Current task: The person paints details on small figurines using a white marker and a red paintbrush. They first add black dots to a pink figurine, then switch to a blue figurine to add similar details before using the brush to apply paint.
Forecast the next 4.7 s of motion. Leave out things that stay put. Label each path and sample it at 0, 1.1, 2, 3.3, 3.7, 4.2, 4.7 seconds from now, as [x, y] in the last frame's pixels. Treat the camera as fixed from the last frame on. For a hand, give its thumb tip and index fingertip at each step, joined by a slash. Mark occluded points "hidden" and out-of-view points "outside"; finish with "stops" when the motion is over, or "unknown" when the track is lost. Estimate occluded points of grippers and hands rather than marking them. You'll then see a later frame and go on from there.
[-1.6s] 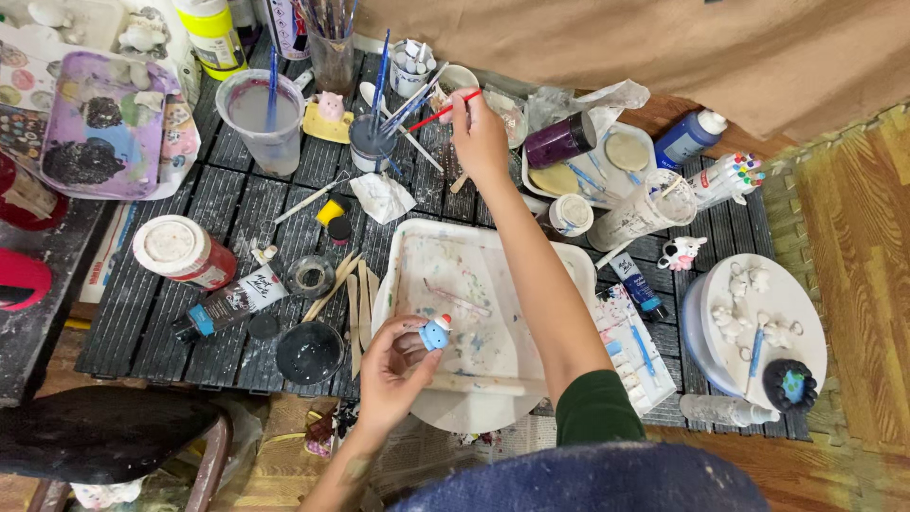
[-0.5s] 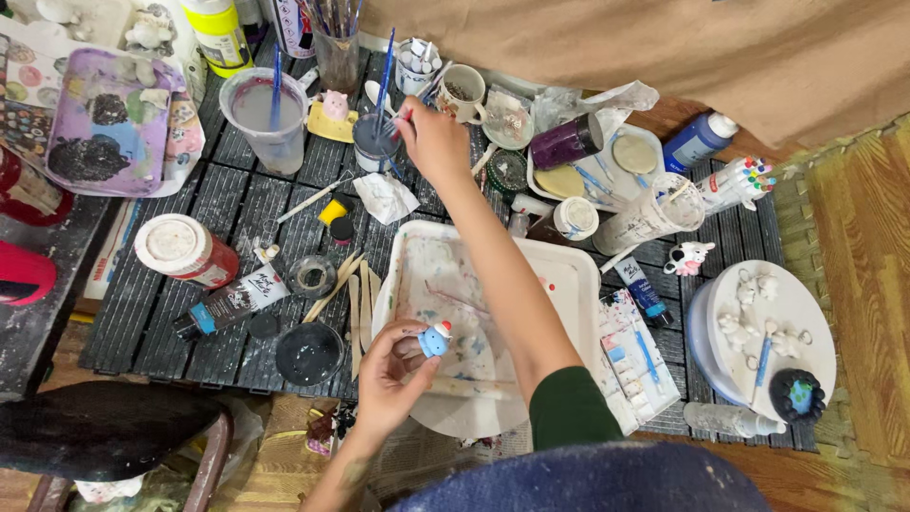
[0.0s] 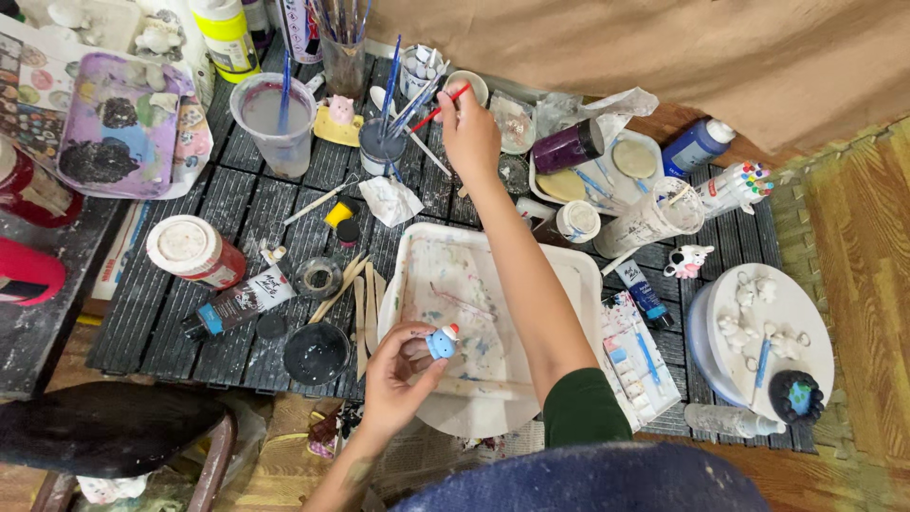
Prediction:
blue figurine with red and white hat: [442, 341] [440, 343] [438, 340] [553, 362] stops
red paintbrush: [438, 110] [429, 169] [510, 182] [685, 378] stops
left hand: [441, 364]/[432, 333] [442, 365]/[432, 335] [437, 362]/[428, 331] [550, 384]/[547, 351] stops
right hand: [441, 93]/[448, 97] [438, 155]/[442, 155] [538, 165]/[534, 167] [662, 368]/[663, 372] stops

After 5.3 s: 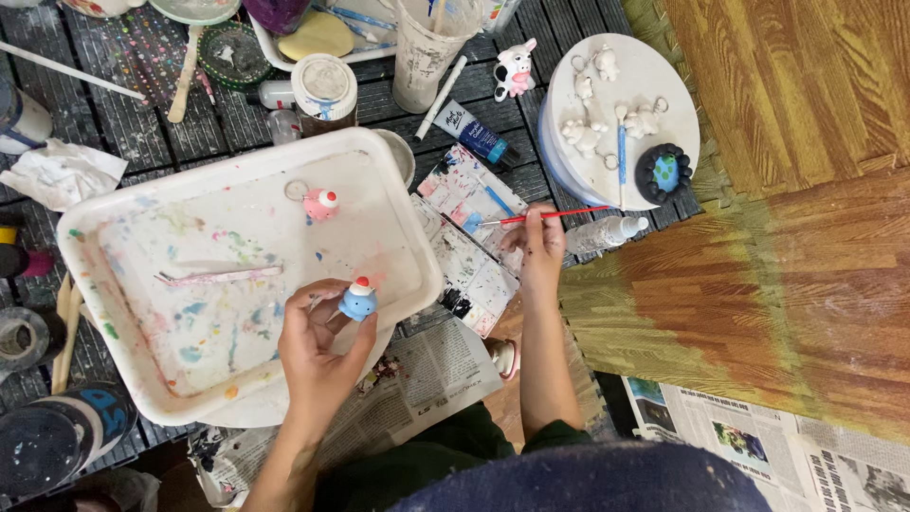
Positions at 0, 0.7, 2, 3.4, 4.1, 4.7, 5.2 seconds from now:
blue figurine with red and white hat: [358, 300] [353, 305] [363, 323] stops
red paintbrush: [545, 215] [498, 325] [481, 311] [474, 339] stops
left hand: [373, 318]/[335, 288] [370, 325]/[336, 296] [381, 339]/[341, 317] [370, 338]/[347, 304] stops
right hand: [536, 212]/[528, 215] [466, 287]/[473, 284] [421, 317]/[418, 311] [410, 324]/[414, 316] stops

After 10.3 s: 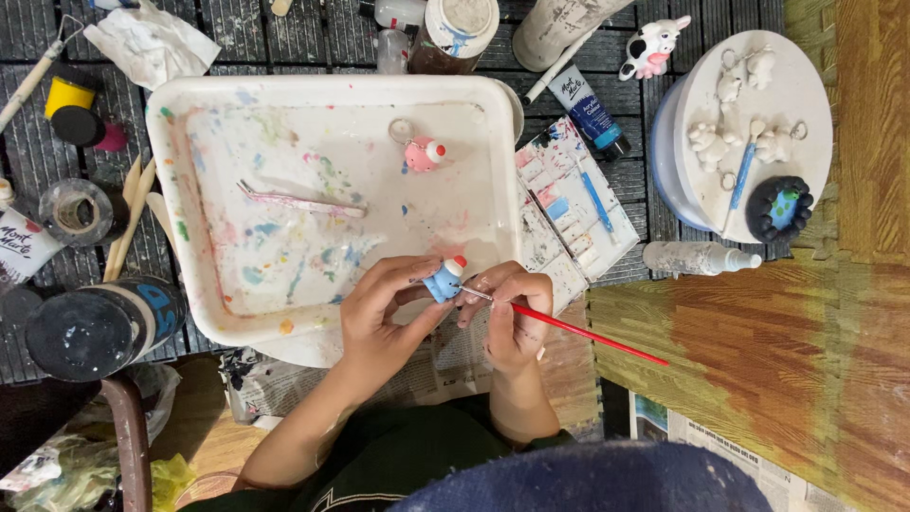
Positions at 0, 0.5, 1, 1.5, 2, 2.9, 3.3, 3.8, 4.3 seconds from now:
blue figurine with red and white hat: [445, 279] [446, 279] [446, 279] [444, 281] [437, 279] [429, 285] stops
red paintbrush: [564, 326] [565, 325] [565, 325] [580, 310] [564, 299] [549, 326] stops
left hand: [447, 302]/[436, 263] [448, 302]/[438, 264] [448, 302]/[437, 264] [448, 303]/[435, 265] [446, 303]/[423, 263] [444, 309]/[403, 278] stops
right hand: [503, 298]/[501, 291] [504, 301]/[503, 291] [504, 299]/[503, 291] [535, 282]/[527, 287] [524, 294]/[521, 290] [491, 311]/[494, 303] stops

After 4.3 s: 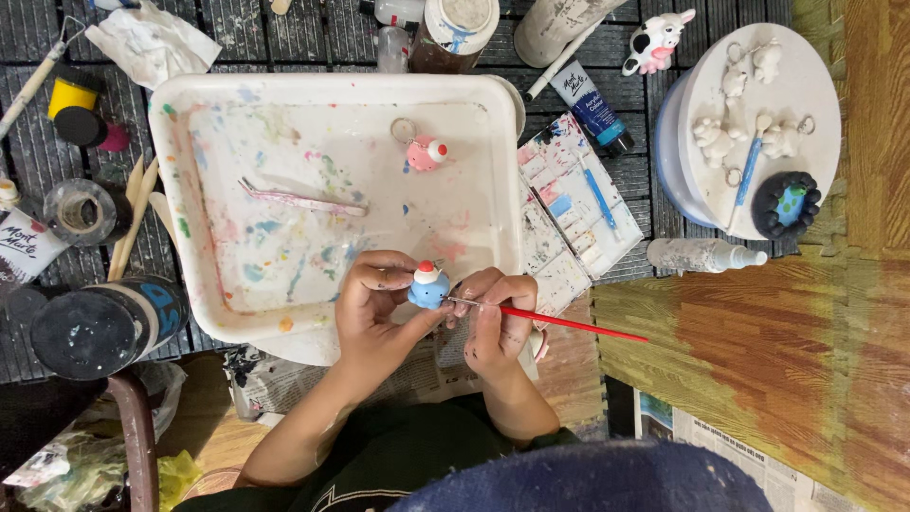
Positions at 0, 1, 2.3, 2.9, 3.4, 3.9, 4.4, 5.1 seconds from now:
red paintbrush: [549, 319] [550, 318] [558, 317] [559, 315] [558, 313] [558, 314] [560, 313] [572, 301]
right hand: [490, 306]/[493, 298] [491, 303]/[492, 298] [498, 299]/[495, 297] [498, 297]/[492, 295] [499, 296]/[494, 291] [499, 298]/[494, 294] [499, 298]/[494, 294] [532, 276]/[526, 268]

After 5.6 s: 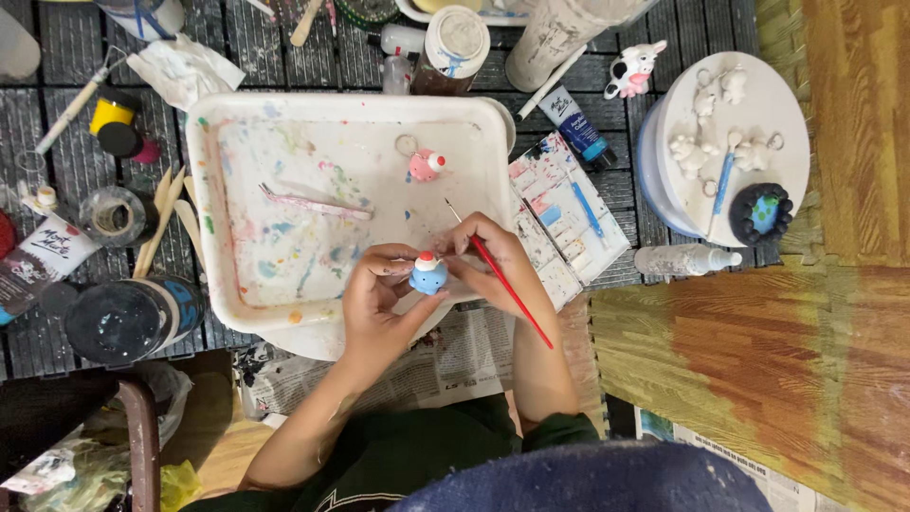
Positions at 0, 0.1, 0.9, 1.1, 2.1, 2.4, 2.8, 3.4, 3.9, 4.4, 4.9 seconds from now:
blue figurine with red and white hat: [427, 274] [425, 273] [507, 215] [510, 215] [501, 209] [494, 196] [487, 207] [477, 199] [478, 189] [477, 180] [474, 193]
red paintbrush: [499, 274] [507, 272] [582, 237] [590, 229] [569, 222] [554, 215] [552, 226] [549, 220] [554, 198] [550, 188] [542, 229]
white paint-stained tray: [351, 208] [351, 208] [351, 208] [360, 217] [367, 223] [365, 219] [365, 219] [365, 219] [365, 219] [358, 219] [358, 243]
left hand: [441, 296]/[407, 266] [442, 294]/[408, 266] [462, 248]/[438, 195] [431, 253]/[412, 212] [416, 215]/[421, 161] [432, 238]/[426, 193] [484, 264]/[455, 197] [482, 270]/[468, 212] [479, 273]/[464, 229] [478, 279]/[464, 249] [380, 348]/[361, 324]
right hand: [449, 262]/[459, 251] [454, 252]/[467, 244] [520, 191]/[551, 186] [534, 186]/[562, 181] [523, 183]/[543, 174] [516, 173]/[536, 166] [513, 183]/[530, 177] [507, 177]/[531, 173] [507, 156]/[534, 153] [517, 149]/[541, 144] [522, 179]/[541, 183]

